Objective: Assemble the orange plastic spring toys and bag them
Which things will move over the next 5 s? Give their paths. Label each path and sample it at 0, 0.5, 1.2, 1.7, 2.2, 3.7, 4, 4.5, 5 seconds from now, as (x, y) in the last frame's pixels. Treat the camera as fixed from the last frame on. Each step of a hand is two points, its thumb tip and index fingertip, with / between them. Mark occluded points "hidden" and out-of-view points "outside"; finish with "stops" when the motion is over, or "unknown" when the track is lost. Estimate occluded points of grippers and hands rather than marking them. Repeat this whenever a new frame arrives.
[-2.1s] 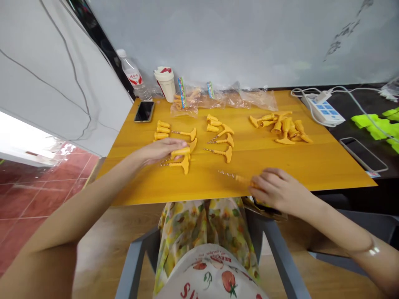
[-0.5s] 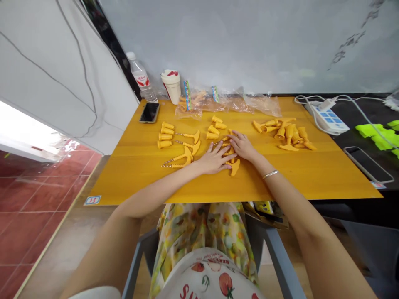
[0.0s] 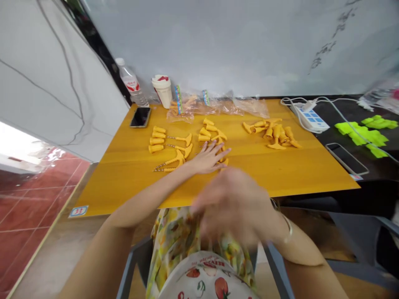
orange T-handle corkscrew: hidden hidden hidden hidden (253, 155) (262, 158) stops
orange T-handle corkscrew: hidden hidden hidden (240, 132) (240, 132) (241, 130) (245, 126) (264, 132) (257, 157)
orange plastic cap: hidden hidden hidden (251, 135) (251, 135) (251, 134) (251, 134) (253, 134) (243, 155)
left hand: (227, 164)/(231, 149) (248, 145)/(247, 133) (214, 155)/(217, 137) (224, 157)/(227, 139) (237, 162)/(235, 157) (232, 123)/(235, 120) (232, 122)/(234, 123) (243, 140)/(251, 132) (247, 167)/(244, 162)

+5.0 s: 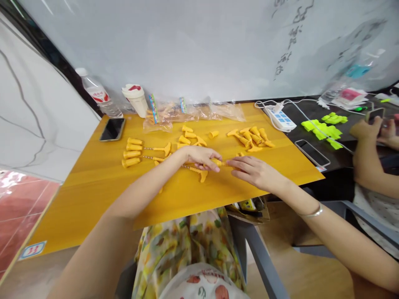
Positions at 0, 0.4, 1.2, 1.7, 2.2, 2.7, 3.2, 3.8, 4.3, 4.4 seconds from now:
orange T-handle corkscrew: (231, 163) (235, 155) (231, 182) (235, 184) (235, 146) (233, 150) stops
orange plastic cap: (217, 162) (220, 157) (205, 180) (212, 185) (205, 128) (216, 131) (215, 131) stops
orange T-handle corkscrew: (234, 133) (234, 133) (234, 133) (234, 133) (234, 133) (234, 133) (251, 120) (233, 167) (237, 173) (237, 171)
orange plastic cap: hidden hidden (241, 139) (241, 139) hidden hidden hidden hidden hidden (211, 136)
left hand: (222, 173)/(221, 168) (231, 165)/(225, 165) (220, 190)/(207, 187) (218, 192)/(215, 190) (209, 129)/(209, 131) (224, 137)/(217, 127) (223, 131)/(224, 122) (219, 170)/(222, 164) (210, 147)/(212, 146) (213, 142)/(217, 140)
right hand: (240, 172)/(232, 175) (244, 161)/(238, 151) (235, 195)/(234, 195) (232, 192)/(225, 194) (240, 154)/(238, 154) (238, 141)/(236, 140) (240, 127)/(247, 113) (235, 173)/(230, 170) (252, 176)/(244, 180) (250, 174)/(242, 178)

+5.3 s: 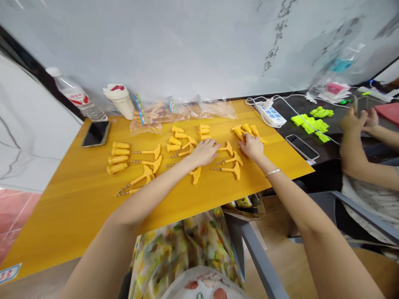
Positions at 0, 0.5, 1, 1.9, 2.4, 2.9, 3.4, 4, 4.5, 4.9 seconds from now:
orange T-handle corkscrew: hidden (248, 144) (219, 185) (213, 201) (213, 201) (214, 203) (227, 204) (222, 139) (225, 144) (225, 144)
orange plastic cap: hidden hidden hidden (197, 200) (197, 200) (187, 213) (177, 192) hidden hidden hidden
orange T-handle corkscrew: hidden hidden hidden hidden (232, 130) (232, 130) (232, 130) (241, 123) (246, 119) (249, 117)
left hand: (216, 153)/(219, 147) (210, 153)/(219, 149) (204, 170)/(207, 167) (194, 198)/(197, 195) (193, 199)/(195, 195) (202, 230)/(195, 223) (195, 197)/(192, 195) (206, 141)/(208, 141) (206, 142)/(210, 141) (218, 149)/(216, 149)
right hand: (240, 142)/(243, 137) (245, 143)/(243, 140) (215, 179)/(212, 177) (214, 209)/(207, 190) (216, 205)/(209, 193) (228, 235)/(214, 241) (235, 206)/(226, 209) (224, 131)/(226, 138) unknown

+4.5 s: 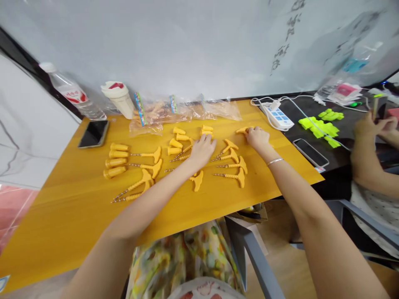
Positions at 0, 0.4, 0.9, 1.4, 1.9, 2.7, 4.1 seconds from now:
orange T-handle corkscrew: (254, 123) (256, 120) (237, 151) (229, 212) (246, 254) (228, 185) (233, 192)
orange plastic cap: hidden hidden hidden hidden (162, 244) (209, 144) (207, 150)
left hand: (209, 146)/(213, 144) (221, 154)/(219, 153) (217, 163)/(223, 152) (208, 205)/(209, 201) (172, 274)/(168, 259) (206, 151)/(211, 149) (208, 219)/(213, 213)

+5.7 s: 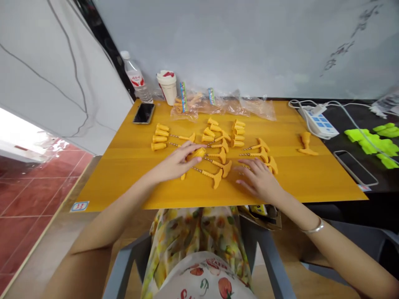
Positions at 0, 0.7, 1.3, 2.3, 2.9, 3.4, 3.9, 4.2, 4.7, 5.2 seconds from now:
orange T-handle corkscrew: (248, 169) (262, 180) stops
orange plastic cap: (199, 154) (255, 118) (249, 121) stops
orange T-handle corkscrew: (307, 150) (295, 169) (278, 195) (182, 231) (176, 198) (169, 183) (173, 184) stops
orange plastic cap: (305, 140) hidden hidden hidden (109, 234) (122, 217) (125, 185) (140, 149) (158, 153) hidden
left hand: (201, 157)/(207, 148) (254, 120)/(255, 119) (245, 180)/(259, 174) (168, 230)/(172, 225) (119, 234)/(131, 237) (126, 225)/(141, 223) (125, 184)/(139, 182) (145, 152)/(144, 146) (157, 155)/(159, 147) (180, 162)/(183, 151)

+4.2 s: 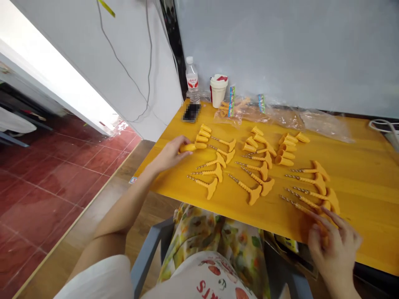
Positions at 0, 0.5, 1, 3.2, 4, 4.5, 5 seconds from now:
orange plastic cap: (250, 148) (250, 148) (250, 148) (250, 148) (250, 148) (249, 138) (253, 134)
orange plastic cap: (302, 138) (302, 138) (302, 138) (304, 138) (314, 135) stops
orange plastic cap: (188, 148) (198, 153) hidden (198, 153) stops
left hand: (191, 151)/(190, 145) (198, 155)/(200, 147) (221, 168)/(225, 158) unknown
right hand: (312, 225)/(310, 213) (293, 219)/(289, 209) (290, 208)/(290, 195) (281, 147)/(284, 141) (275, 138)/(280, 127) (246, 142)/(252, 128) (259, 140)/(262, 127)

